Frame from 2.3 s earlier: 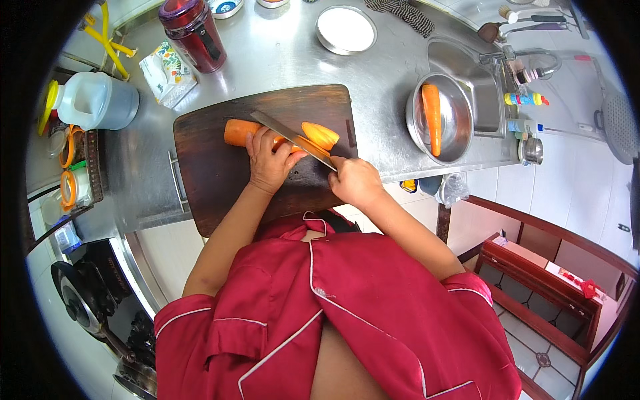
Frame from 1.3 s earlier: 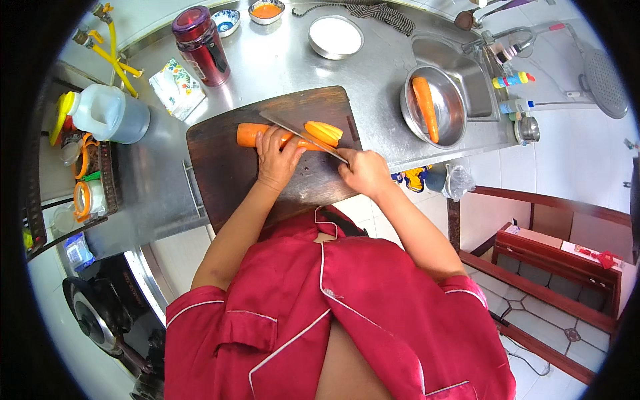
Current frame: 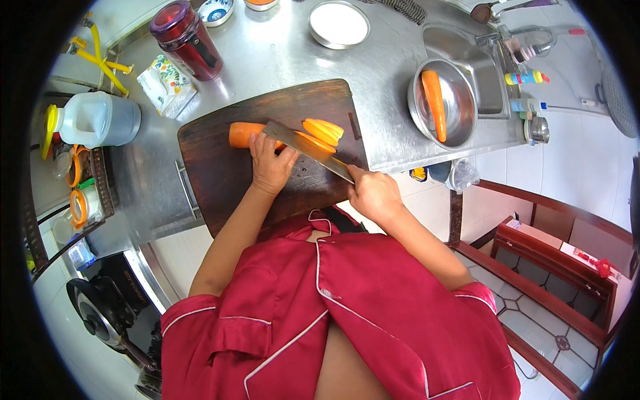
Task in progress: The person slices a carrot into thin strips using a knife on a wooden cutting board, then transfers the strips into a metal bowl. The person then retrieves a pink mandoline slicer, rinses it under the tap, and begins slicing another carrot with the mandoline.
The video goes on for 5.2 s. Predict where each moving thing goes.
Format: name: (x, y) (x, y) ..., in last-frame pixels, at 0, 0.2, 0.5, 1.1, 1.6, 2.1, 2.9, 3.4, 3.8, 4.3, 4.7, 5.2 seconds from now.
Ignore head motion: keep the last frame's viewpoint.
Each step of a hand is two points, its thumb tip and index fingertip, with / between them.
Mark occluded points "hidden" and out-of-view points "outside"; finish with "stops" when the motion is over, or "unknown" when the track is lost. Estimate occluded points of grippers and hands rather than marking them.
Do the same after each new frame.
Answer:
steel kitchen cleaver: (313, 152) (303, 142) (318, 150) (315, 149) (318, 154) (313, 148) (317, 156) (308, 145) (313, 147) (303, 135) (318, 155) (316, 154)
right hand: (353, 186)/(353, 171) (342, 176)/(346, 168) (356, 185)/(359, 175) (352, 185)/(354, 172) (358, 190)/(360, 179) (352, 184)/(355, 177) (355, 191)/(357, 178) (347, 179)/(346, 165) (351, 182)/(356, 176) (339, 165)/(339, 155) (355, 193)/(354, 176) (354, 190)/(352, 175)

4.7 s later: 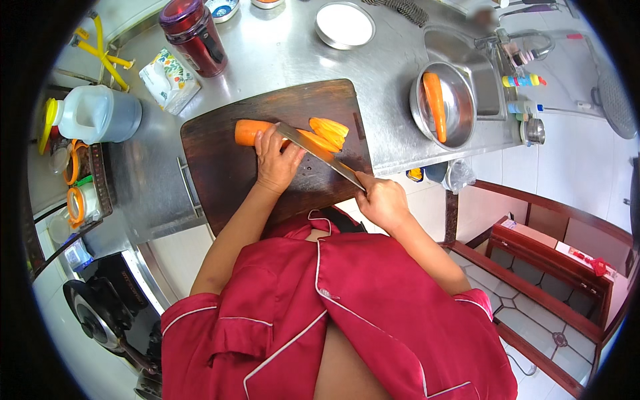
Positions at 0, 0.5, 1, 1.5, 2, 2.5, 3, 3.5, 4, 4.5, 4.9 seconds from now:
steel kitchen cleaver: (322, 154) (320, 152) (319, 148) (306, 138) (311, 127) (317, 152) (319, 155) (319, 149) (305, 138) (309, 123) (318, 148)
right hand: (360, 191)/(358, 175) (358, 188)/(356, 174) (356, 186)/(355, 172) (343, 173)/(347, 172) (340, 160)/(342, 157) (354, 190)/(352, 175) (355, 193)/(354, 176) (353, 186)/(352, 175) (340, 175)/(344, 173) (338, 161)/(337, 156) (351, 185)/(348, 172)

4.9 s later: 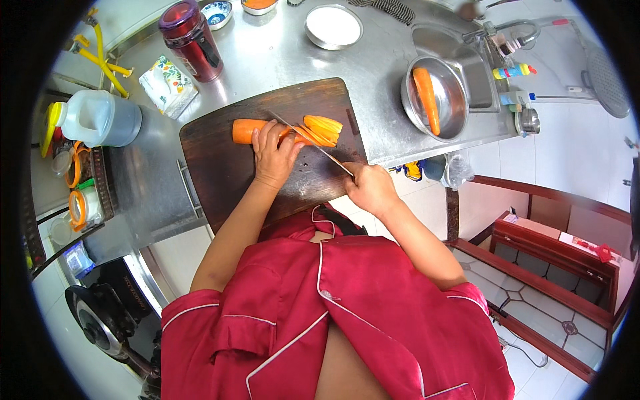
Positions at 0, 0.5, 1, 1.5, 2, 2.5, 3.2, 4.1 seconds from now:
steel kitchen cleaver: (314, 145) (305, 140) (309, 136) (289, 123) (310, 130) (302, 145) (316, 134) (315, 140)
right hand: (348, 179)/(345, 167) (343, 174)/(343, 169) (343, 169)/(343, 167) (320, 151)/(329, 153) (342, 166)/(342, 163) (343, 176)/(344, 174) (346, 171)/(345, 165) (347, 171)/(343, 160)

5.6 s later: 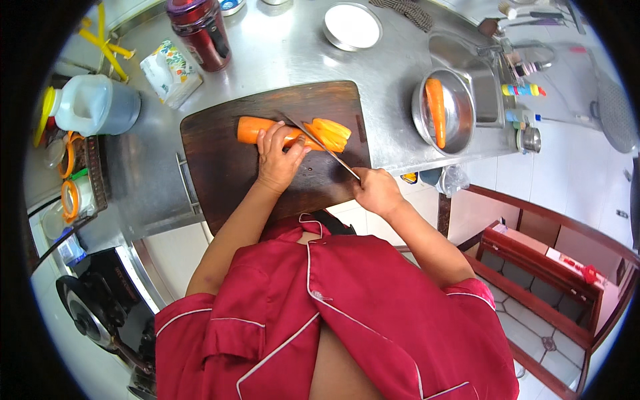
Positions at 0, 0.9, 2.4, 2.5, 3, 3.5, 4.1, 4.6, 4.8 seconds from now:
steel kitchen cleaver: (321, 145) (321, 158) (312, 143) (307, 140) (290, 121) (315, 146) (331, 144) (323, 144) (324, 142)
left hand: (306, 151)/(302, 139) (292, 151)/(292, 143) stops
right hand: (354, 181)/(355, 178) (356, 195)/(355, 180) (347, 181)/(349, 178) (342, 176)/(345, 175) (322, 152)/(326, 150) (349, 183)/(348, 174) (356, 183)/(353, 172) (354, 183)/(352, 170) (352, 182)/(349, 168)

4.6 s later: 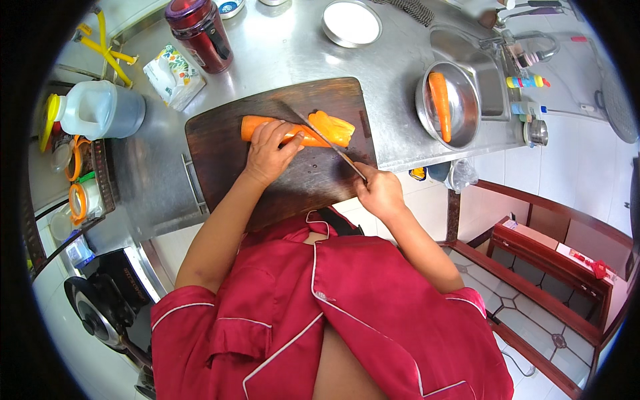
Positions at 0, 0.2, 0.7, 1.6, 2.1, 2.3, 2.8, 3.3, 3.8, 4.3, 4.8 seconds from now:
steel kitchen cleaver: (326, 141) (326, 139) (324, 142) (325, 150) (319, 138) (316, 134) (318, 151) (323, 156) (299, 134) (306, 134) (307, 137)
right hand: (358, 179)/(355, 166) (356, 178)/(353, 164) (358, 179)/(356, 166) (361, 188)/(358, 172) (352, 171)/(352, 165) (347, 168)/(344, 159) (357, 189)/(355, 172) (359, 193)/(358, 177) (339, 168)/(336, 156) (341, 167)/(342, 161) (344, 169)/(342, 156)

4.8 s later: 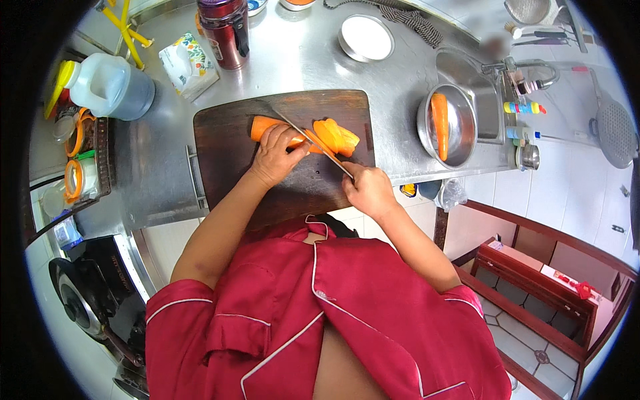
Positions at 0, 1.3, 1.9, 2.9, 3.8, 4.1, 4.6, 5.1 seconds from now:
steel kitchen cleaver: (314, 143) (325, 163) (319, 153) (316, 144) (310, 137) (307, 134) (311, 135) (317, 115)
right hand: (347, 177)/(345, 165) (360, 200)/(359, 187) (349, 190)/(352, 186) (347, 182)/(345, 175) (338, 179)/(340, 178) (337, 177)/(339, 178) (341, 178)/(344, 178) (335, 155)/(337, 152)

